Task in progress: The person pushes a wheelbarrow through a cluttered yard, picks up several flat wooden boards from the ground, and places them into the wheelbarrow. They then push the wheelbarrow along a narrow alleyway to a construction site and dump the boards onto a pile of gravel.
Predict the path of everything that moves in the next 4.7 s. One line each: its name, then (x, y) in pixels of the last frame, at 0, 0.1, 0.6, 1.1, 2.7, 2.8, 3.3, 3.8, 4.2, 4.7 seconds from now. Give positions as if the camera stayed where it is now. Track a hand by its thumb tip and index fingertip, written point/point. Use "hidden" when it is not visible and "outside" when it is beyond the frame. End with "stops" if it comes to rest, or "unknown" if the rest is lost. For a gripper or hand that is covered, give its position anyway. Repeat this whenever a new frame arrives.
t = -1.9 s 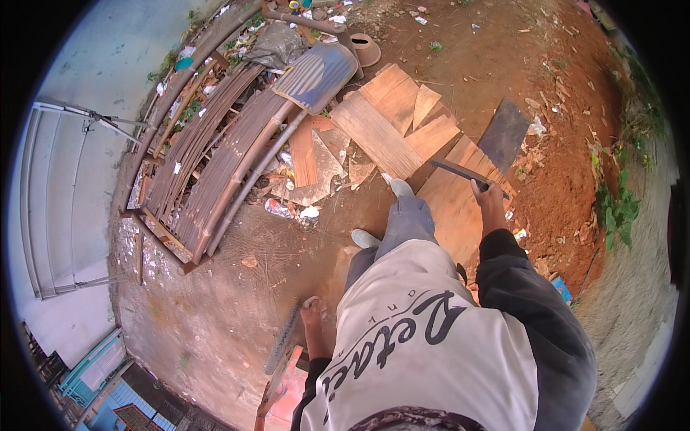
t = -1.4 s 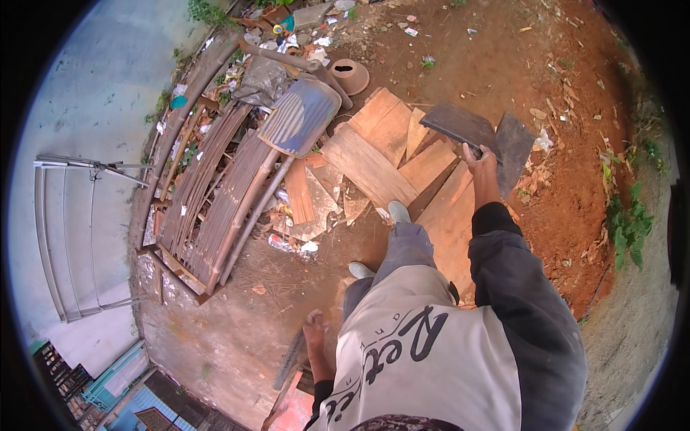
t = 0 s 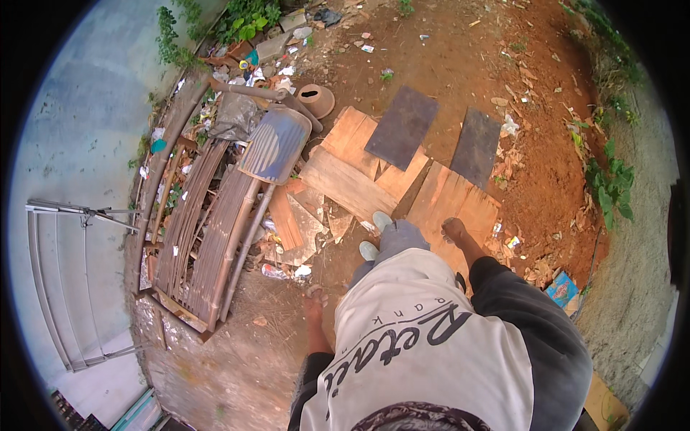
left hand: (319, 290)/(320, 288) (318, 289)/(318, 287) (326, 280)/(326, 280) (376, 252)/(375, 253) (315, 211)/(316, 212) (315, 211)/(316, 212) (366, 207)/(364, 204) (331, 173)/(332, 175) (334, 165)/(335, 167) (341, 146)/(341, 149)
right hand: (441, 226)/(439, 227) (437, 232)/(436, 235) (438, 190)/(440, 194) (443, 131)/(445, 132) (437, 142)/(440, 148) (438, 141)/(441, 148) (465, 119)/(469, 127) (457, 129)/(456, 134) (464, 126)/(465, 132) (473, 120)/(475, 127)

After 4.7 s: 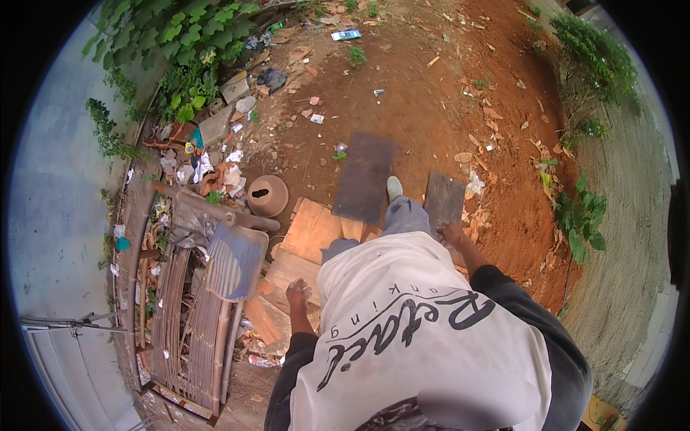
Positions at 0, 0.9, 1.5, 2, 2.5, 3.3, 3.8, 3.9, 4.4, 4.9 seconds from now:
left hand: (300, 279)/(301, 279) (318, 293)/(317, 292) (311, 305)/(311, 303) (306, 316)/(306, 314) (316, 319)/(317, 317) (370, 344)/(370, 342) (350, 346)/(348, 343) (349, 345)/(347, 342) (360, 355)/(358, 354) (395, 349)/(387, 347)
right hand: (436, 229)/(438, 234) (442, 215)/(441, 220) (431, 245)/(429, 249) (418, 244)/(417, 248) (427, 248)/(426, 246) (442, 260)/(442, 260) (467, 313)/(470, 317) (464, 317)/(467, 321) (475, 309)/(475, 313) (467, 290)/(466, 293)

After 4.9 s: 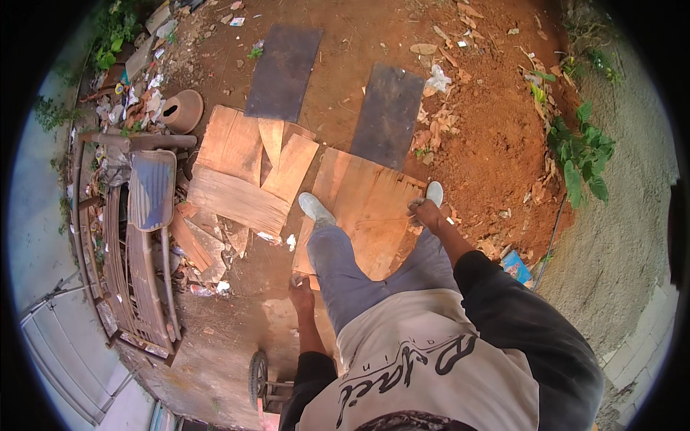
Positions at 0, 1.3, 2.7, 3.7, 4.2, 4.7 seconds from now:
dark rectangular board: (387, 116) (385, 129) (383, 93) stops
large plywood sheet: (361, 215) (361, 215) (361, 215) (359, 165) (357, 178) (356, 170)
left hand: (305, 277)/(298, 274) (346, 278)/(332, 267) (346, 266)/(333, 256) (308, 242)/(296, 229) (308, 242)/(296, 228) (311, 237)/(299, 225)
right hand: (408, 205)/(408, 208) (400, 151)/(404, 155) (392, 172)/(395, 168) (374, 175)/(377, 163) (376, 171)/(374, 167) (379, 145)/(379, 133)

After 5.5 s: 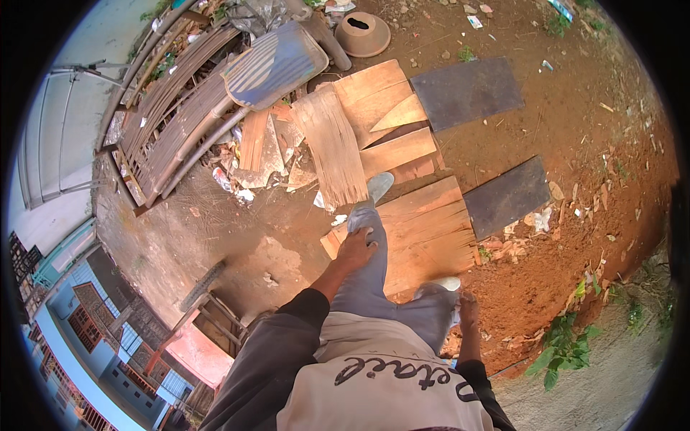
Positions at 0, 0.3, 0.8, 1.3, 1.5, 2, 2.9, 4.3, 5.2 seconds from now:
orange two-wheeled wheelbarrow: (205, 343) (205, 343) (205, 343) (205, 343) (205, 343) (205, 343) (205, 343) (183, 384) (188, 361)
left hand: (375, 244)/(369, 229) (328, 257)/(318, 247) (351, 284)/(346, 279) (343, 287)/(343, 284) (331, 284)/(328, 279) (291, 281)/(295, 279) (310, 276)/(315, 273) (217, 418)/(224, 417) (231, 372)/(241, 376)
right hand: (461, 296)/(459, 293) (444, 261)/(444, 251) (501, 288)/(500, 283) (482, 256)/(481, 250) (469, 232)/(468, 226) (375, 146)/(376, 145) (248, 124)/(252, 123) (152, 371)/(151, 361) (156, 315)/(151, 309)

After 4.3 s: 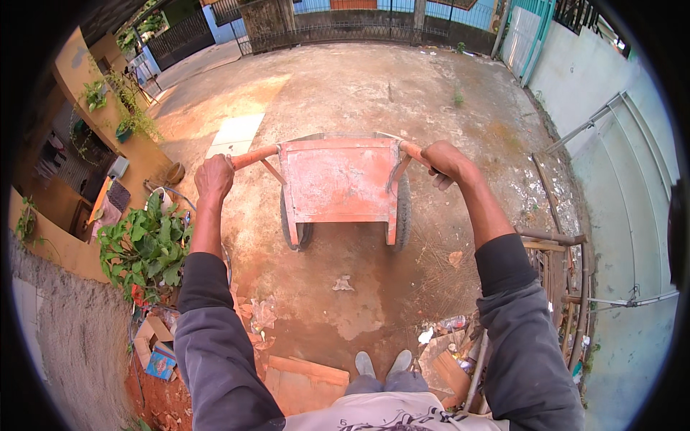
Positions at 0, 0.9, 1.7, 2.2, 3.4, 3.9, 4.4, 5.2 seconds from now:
orange two-wheeled wheelbarrow: (340, 181) (350, 173) (326, 112) (300, 88) (264, 54) (247, 51) (233, 48) (219, 49)
left hand: (229, 156)/(224, 166) (301, 290)/(283, 284) (319, 178)/(303, 180) (289, 130)/(279, 136) (250, 59)/(243, 67) (235, 61)/(228, 66) (225, 59)/(221, 64) (214, 53)/(209, 56)
right hand: (417, 146)/(431, 169) (453, 246)/(462, 230) (420, 135)/(424, 128) (377, 88)/(383, 85) (306, 35)/(311, 35) (285, 33)/(290, 33) (268, 34)/(271, 34) (247, 32)/(250, 33)

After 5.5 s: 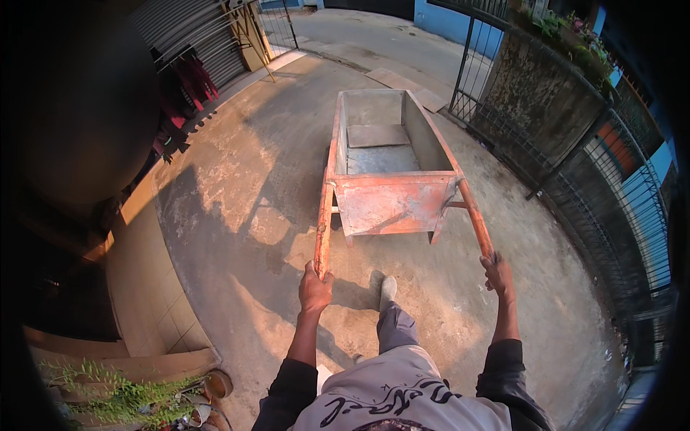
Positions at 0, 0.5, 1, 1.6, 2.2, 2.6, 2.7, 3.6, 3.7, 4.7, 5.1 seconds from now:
orange two-wheeled wheelbarrow: (388, 167) (373, 97) (368, 66) (378, 46) (388, 38) (392, 36) (394, 35) (412, 35) (414, 35) (434, 33) (447, 41)
left hand: (330, 273)/(313, 263) (321, 170)/(308, 168) (316, 112)/(307, 113) (326, 76)/(320, 76) (342, 57)/(337, 57) (347, 49)/(344, 49) (349, 48)/(345, 48) (375, 38)/(373, 37) (377, 37)/(374, 36) (397, 32)/(395, 31) (409, 36)/(407, 36)
right hand: (482, 259)/(487, 259) (442, 168)/(449, 172) (409, 122)/(415, 125) (396, 85)/(401, 88) (397, 69)/(400, 72) (391, 59)/(394, 62) (391, 58)/(393, 60) (405, 49)/(407, 50) (405, 47)/(406, 48) (417, 42)/(419, 43) (428, 48)/(429, 50)

